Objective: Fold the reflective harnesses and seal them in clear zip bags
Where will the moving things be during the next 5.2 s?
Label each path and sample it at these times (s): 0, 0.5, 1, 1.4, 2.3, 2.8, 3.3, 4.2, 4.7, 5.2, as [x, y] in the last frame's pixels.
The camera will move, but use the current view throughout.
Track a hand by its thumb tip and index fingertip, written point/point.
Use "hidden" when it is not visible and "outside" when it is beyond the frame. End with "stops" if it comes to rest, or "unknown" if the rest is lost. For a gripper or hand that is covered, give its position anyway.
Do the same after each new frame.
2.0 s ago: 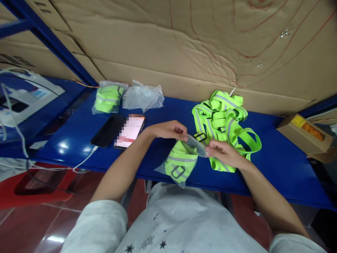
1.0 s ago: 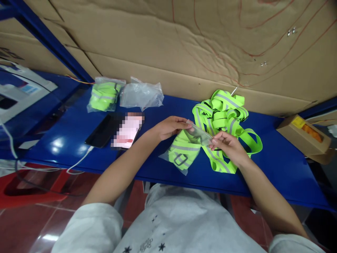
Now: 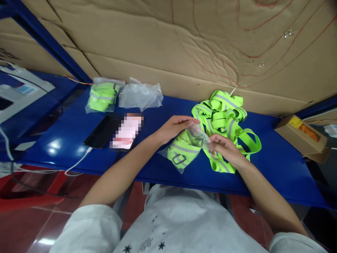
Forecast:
zip bag with folded neon harness: [185, 148] [188, 152] [189, 156] [189, 157] [190, 160] [190, 161] [191, 156] [221, 121] [269, 111] hidden
empty clear zip bag: [143, 95] [143, 95] [143, 95] [143, 95] [143, 95] [143, 95] [143, 95] [143, 95] [141, 95] [160, 78]
left hand: [197, 122]/[200, 123] [201, 124]/[204, 125] [205, 130]/[207, 130] [206, 133]/[205, 132] [208, 138]/[204, 140] [208, 141]/[205, 142] [203, 128]/[203, 133] [201, 129]/[201, 115] [163, 110]/[159, 90] [160, 93]/[159, 74]
right hand: [207, 145]/[209, 146] [207, 143]/[211, 145] [207, 141]/[210, 145] [207, 141]/[211, 144] [207, 143]/[208, 144] [206, 144]/[205, 144] [210, 142]/[209, 142] [234, 131]/[238, 118] [285, 116]/[283, 115] unknown

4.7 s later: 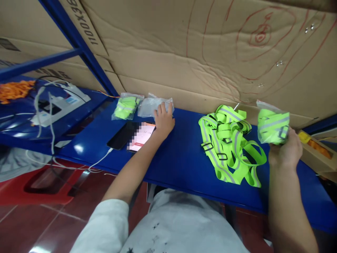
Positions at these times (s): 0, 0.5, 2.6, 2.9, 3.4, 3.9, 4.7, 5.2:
zip bag with folded neon harness: [273, 124] hidden [270, 136] stops
empty clear zip bag: [157, 107] [174, 94] hidden [172, 115] stops
neon reflective harness with black buckle: [220, 148] [220, 148] [205, 132] [215, 164] [203, 170] [210, 173] [203, 172] [204, 176]
left hand: [174, 119]/[172, 103] [173, 106]/[173, 91] unknown

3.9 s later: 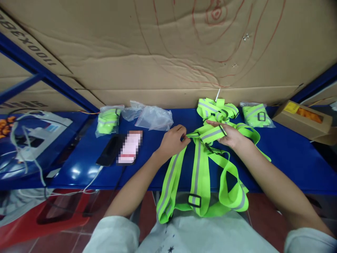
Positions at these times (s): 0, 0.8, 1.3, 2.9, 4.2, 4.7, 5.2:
neon reflective harness with black buckle: [199, 169] [195, 169] [195, 171] [187, 146] [191, 158] [187, 160] [189, 163]
left hand: [185, 137]/[184, 138] [182, 135]/[185, 132] [191, 138]/[192, 132] [0, 113]/[29, 107] [205, 148]/[203, 141] [194, 145]/[189, 135] [192, 148]/[194, 133]

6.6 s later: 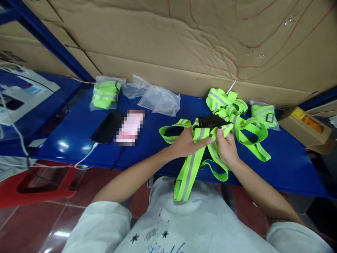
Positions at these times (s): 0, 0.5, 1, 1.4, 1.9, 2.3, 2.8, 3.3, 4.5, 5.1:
neon reflective harness with black buckle: [201, 148] [203, 150] [213, 141] [225, 132] [206, 142] [209, 142] [209, 142] [203, 145] [205, 138] [208, 133]
left hand: [212, 140]/[211, 138] [213, 144]/[211, 138] [225, 156]/[229, 157] [200, 136]/[208, 99] [220, 135]/[216, 127] [218, 134]/[214, 120] [213, 129]/[213, 121] [217, 133]/[214, 125] [208, 122]/[224, 141] [213, 123]/[218, 127]
right hand: [217, 129]/[215, 140] [223, 132]/[207, 136] [231, 112]/[229, 113] [249, 113]/[244, 107] [220, 109]/[218, 110] [224, 111]/[221, 110] [232, 116]/[223, 113] [212, 122]/[212, 114] [226, 125]/[212, 116] [211, 124]/[214, 110]

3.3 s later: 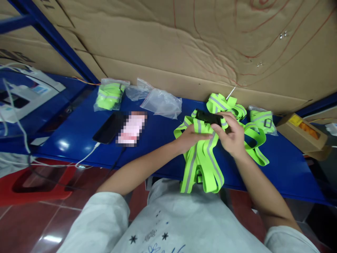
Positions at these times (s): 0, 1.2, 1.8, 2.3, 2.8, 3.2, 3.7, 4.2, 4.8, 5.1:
neon reflective harness with black buckle: [203, 148] [206, 140] [208, 136] [208, 133] [208, 134] [210, 135] [214, 135] [207, 138] [206, 138] [210, 139]
left hand: [216, 136]/[214, 128] [208, 125]/[224, 144] [214, 126]/[218, 131] [210, 124]/[217, 125] [213, 135]/[213, 127] [213, 139]/[217, 124] [218, 145]/[223, 143] [208, 127]/[216, 129] [204, 143]/[208, 119] [208, 145]/[214, 121]
right hand: [212, 126]/[212, 118] [226, 129]/[212, 119] [211, 127]/[214, 114] [220, 132]/[208, 126] [212, 130]/[211, 121] [215, 132]/[215, 125] [221, 131]/[222, 120] [217, 137]/[213, 124] [208, 137]/[211, 123] [211, 139]/[216, 125]

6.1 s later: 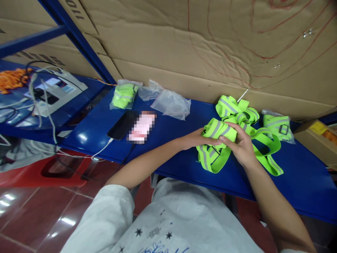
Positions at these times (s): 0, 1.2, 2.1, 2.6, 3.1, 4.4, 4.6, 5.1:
neon reflective harness with black buckle: [216, 141] [207, 121] [206, 126] [206, 125] [216, 140] [213, 137] [209, 136] [215, 138]
left hand: [224, 143]/[225, 133] [207, 112]/[210, 113] [209, 115]/[210, 114] [213, 123]/[208, 114] [219, 151]/[224, 136] [219, 145]/[220, 124] [218, 137]/[213, 126] [218, 136]/[222, 122]
right hand: [218, 139]/[223, 124] [222, 129]/[226, 119] [212, 135]/[214, 125] [205, 138]/[203, 137] [216, 142]/[212, 137] [215, 132]/[213, 129] [207, 139]/[209, 128] [211, 136]/[217, 124]

